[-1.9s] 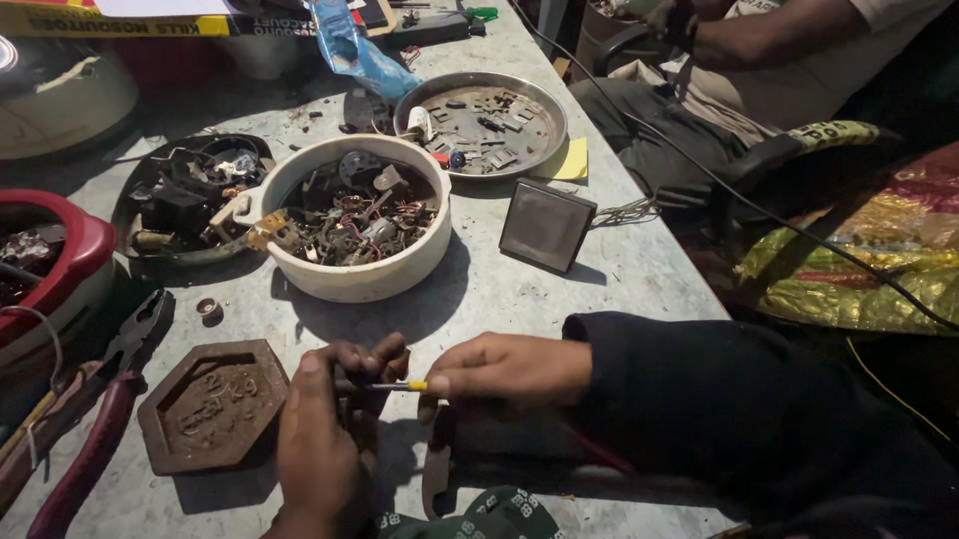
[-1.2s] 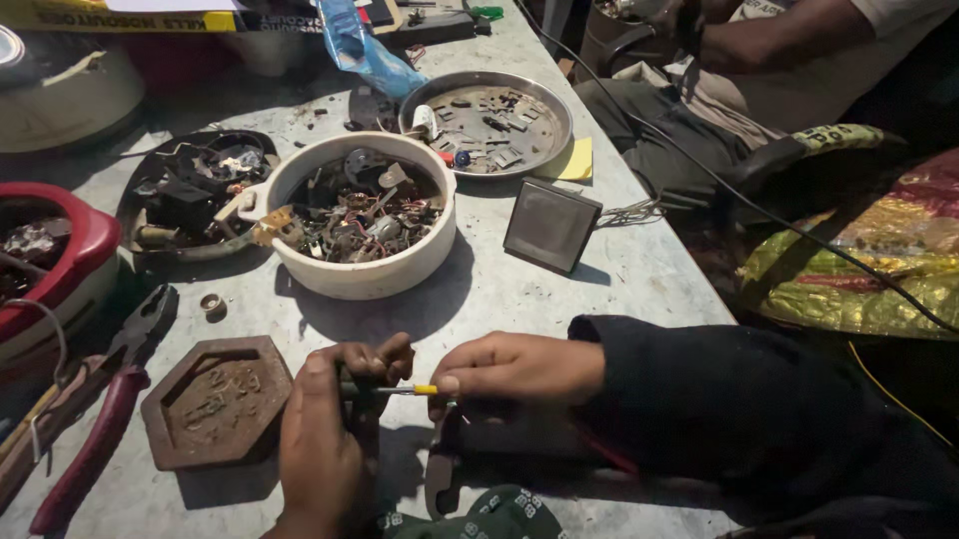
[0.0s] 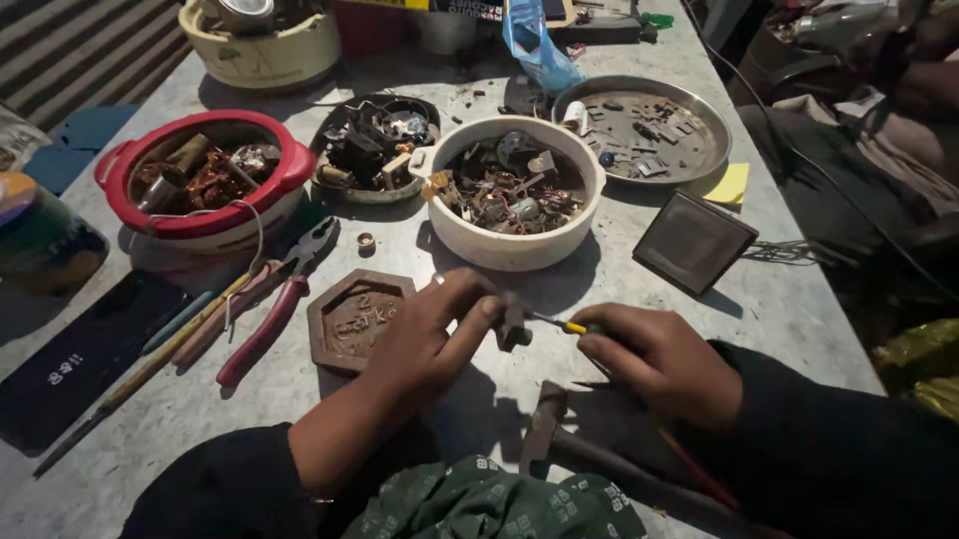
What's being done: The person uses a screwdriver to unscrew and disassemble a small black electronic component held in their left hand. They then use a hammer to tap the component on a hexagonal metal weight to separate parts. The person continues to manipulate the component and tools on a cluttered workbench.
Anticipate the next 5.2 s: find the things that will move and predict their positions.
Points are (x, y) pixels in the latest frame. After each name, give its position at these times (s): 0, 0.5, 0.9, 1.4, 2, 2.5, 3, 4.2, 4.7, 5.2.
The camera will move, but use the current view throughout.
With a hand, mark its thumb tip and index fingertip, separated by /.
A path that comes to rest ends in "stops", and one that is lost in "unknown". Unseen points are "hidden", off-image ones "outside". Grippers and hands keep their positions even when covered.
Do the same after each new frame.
small black electronic component: (511, 322) (509, 305) (512, 315) (509, 312) (501, 329) (481, 312) (520, 336) (542, 342) (455, 302) (477, 304)
left hand: (493, 306)/(492, 309) (504, 327)/(495, 266) (532, 356)/(513, 289) (530, 349)/(520, 289) (512, 315)/(507, 311) (488, 286)/(482, 287) (531, 377)/(530, 306) (544, 377)/(546, 306) (435, 277)/(463, 257) (465, 280)/(475, 258)
right hand: (587, 348)/(575, 328) (592, 352)/(581, 336) (596, 351)/(591, 312) (586, 355)/(590, 329) (598, 347)/(586, 308) (607, 338)/(612, 313) (565, 366)/(569, 327) (584, 354)/(565, 318) (588, 339)/(587, 308) (589, 330)/(578, 306)

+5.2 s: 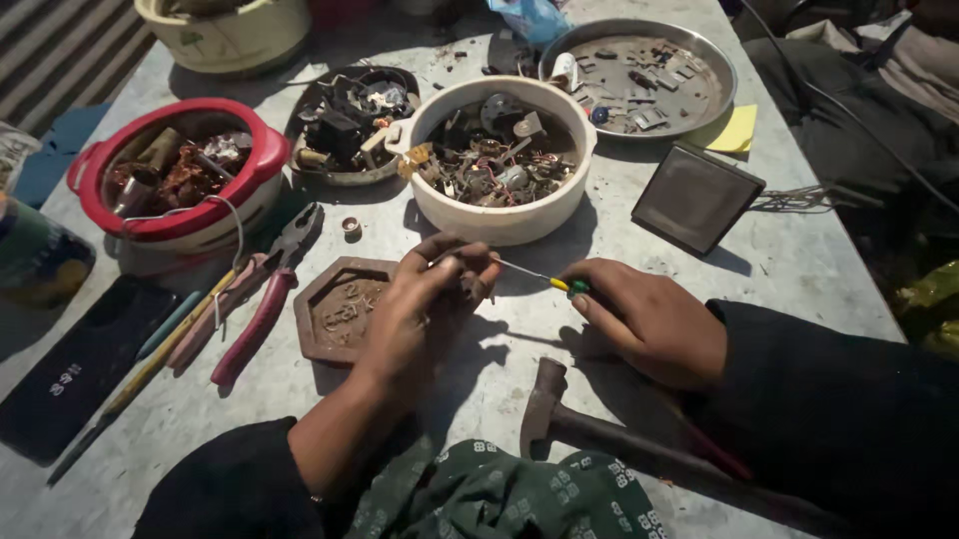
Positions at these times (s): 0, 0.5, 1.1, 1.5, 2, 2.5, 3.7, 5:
green and yellow screwdriver: (563, 284) (621, 266) (595, 352) (566, 365) (555, 328) (547, 308) (550, 315) (545, 323)
small black electronic component: (462, 286) (428, 288) (443, 299) (466, 297) (487, 300) (488, 289) (487, 292) (469, 301)
left hand: (446, 263)/(457, 237) (421, 253)/(456, 215) (412, 266)/(456, 237) (432, 260)/(484, 246) (476, 279)/(500, 288) (479, 274)/(498, 288) (493, 291)/(503, 250) (471, 288)/(489, 284)
right hand: (580, 305)/(569, 279) (626, 298)/(620, 257) (603, 383)/(585, 333) (577, 391)/(557, 353) (563, 347)/(541, 317) (561, 313)/(542, 288) (558, 337)/(532, 324) (563, 348)/(554, 348)

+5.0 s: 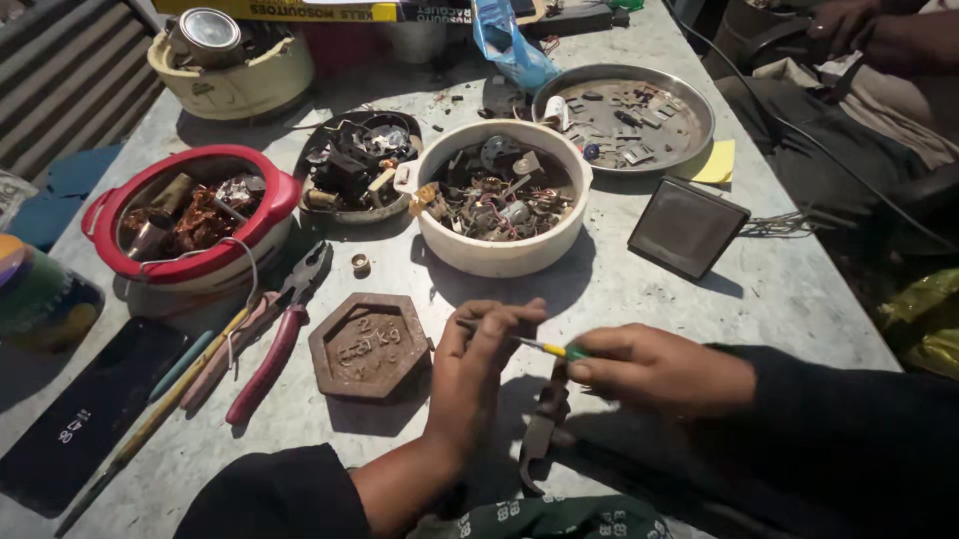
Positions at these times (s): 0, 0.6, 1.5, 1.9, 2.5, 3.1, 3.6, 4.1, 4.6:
green and yellow screwdriver: (557, 350) (564, 347) (562, 341) (571, 364) (570, 359) (551, 350) (561, 339) (544, 321) (541, 317)
left hand: (490, 320)/(504, 315) (517, 335)/(519, 314) (517, 340)/(513, 295) (521, 346)/(522, 330) (505, 340)/(517, 324) (509, 338)/(516, 316) (515, 331)/(516, 300) (486, 305)/(505, 288) (491, 293)/(521, 309)
right hand: (576, 374)/(566, 375) (570, 369)/(564, 363) (583, 358)/(569, 323) (571, 394)/(562, 397) (587, 360)/(560, 357) (573, 384)/(540, 329) (576, 363)/(561, 324) (568, 335)/(537, 291) (590, 330)/(546, 293)

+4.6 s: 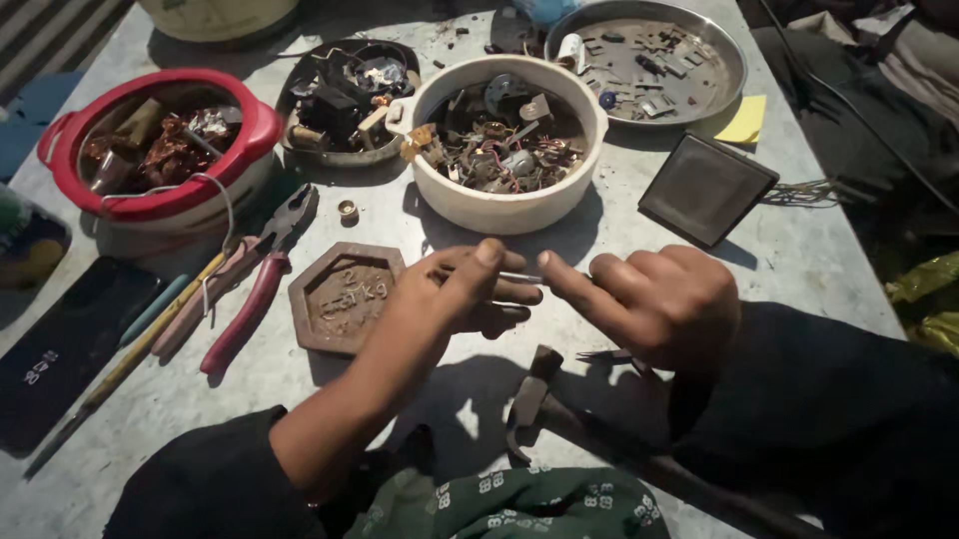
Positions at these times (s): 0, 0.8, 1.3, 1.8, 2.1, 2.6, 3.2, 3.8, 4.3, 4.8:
green and yellow screwdriver: (539, 280) (557, 310) stops
small black electronic component: (465, 284) (385, 242) (380, 234) (376, 235) (380, 236) (477, 306) (419, 258) (137, 180) (139, 177) (399, 250)
left hand: (486, 251)/(518, 270) (426, 237)/(417, 208) (409, 223)/(402, 202) (414, 227)/(407, 205) (417, 232)/(412, 209) (522, 327)/(510, 302) (457, 261)/(450, 245) (164, 166)/(129, 163) (169, 163)/(141, 160) (449, 254)/(428, 210)
right hand: (594, 297)/(547, 254) (496, 328)/(468, 294) (505, 295)/(494, 278) (690, 181)/(680, 166) (694, 189)/(685, 183) (555, 313)/(545, 289) (509, 298)/(500, 258) (605, 237)/(592, 222) (714, 188)/(698, 159) (751, 123)/(759, 109)

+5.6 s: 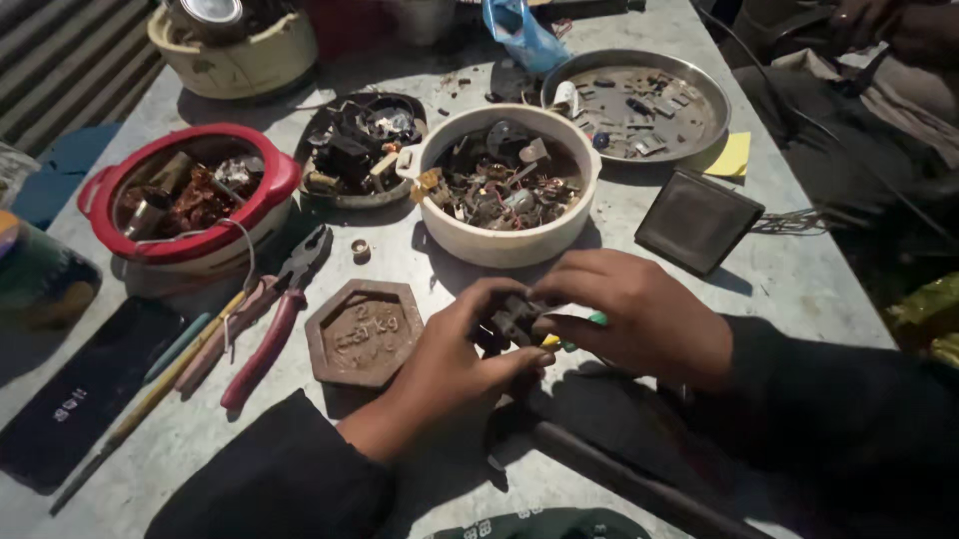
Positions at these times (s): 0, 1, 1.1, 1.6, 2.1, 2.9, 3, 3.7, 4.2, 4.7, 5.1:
green and yellow screwdriver: (560, 338) (560, 338) (560, 338) (610, 291) (591, 340) (591, 340) (591, 340) (587, 339) (592, 330) (599, 315) (585, 327)
small black electronic component: (514, 319) (511, 306) (492, 297) (481, 290) (483, 300) (487, 303) (486, 306) (488, 316) (488, 312) (484, 309) (503, 317)
left hand: (541, 359)/(519, 292) (522, 335)/(513, 279) (503, 323)/(500, 273) (462, 296)/(494, 266) (479, 315)/(495, 277) (485, 319)/(498, 282) (490, 324)/(498, 286) (506, 329)/(501, 295) (505, 323)/(502, 295) (502, 319)/(495, 288) (518, 329)/(517, 300)
right hand: (555, 330)/(546, 300) (565, 321)/(548, 287) (577, 359)/(553, 309) (624, 308)/(612, 292) (612, 358)/(579, 330) (619, 355)/(583, 332) (615, 354)/(579, 331) (614, 383)/(563, 323) (632, 371)/(574, 316) (616, 337)/(617, 304) (622, 348)/(594, 314)

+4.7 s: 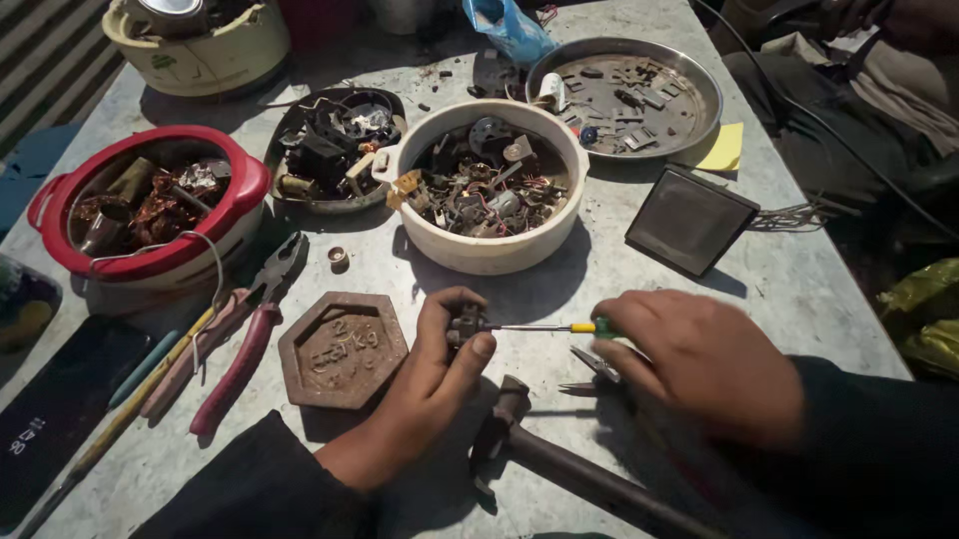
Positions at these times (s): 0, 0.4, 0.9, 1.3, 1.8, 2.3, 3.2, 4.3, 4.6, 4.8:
green and yellow screwdriver: (589, 328) (574, 344) (590, 343) (591, 345) (590, 346) (583, 349) (583, 351) (592, 366) (587, 366) (587, 354)
small black electronic component: (466, 326) (486, 335) (456, 325) (458, 327) (457, 327) (460, 335) (462, 330) (462, 345) (462, 351) (461, 335)
left hand: (485, 338)/(478, 302) (502, 349)/(502, 316) (461, 335)/(469, 300) (464, 340)/(475, 304) (467, 338)/(475, 303) (479, 352)/(469, 308) (482, 348)/(472, 307) (477, 366)/(472, 317) (484, 374)/(473, 316) (480, 354)/(469, 313)
right hand: (607, 353)/(607, 318) (613, 367)/(582, 333) (619, 371)/(586, 333) (618, 373)/(585, 341) (616, 372)/(585, 342) (614, 389)/(577, 336) (604, 365)/(579, 355) (608, 373)/(608, 381) (600, 378)/(597, 373) (605, 385)/(593, 343)

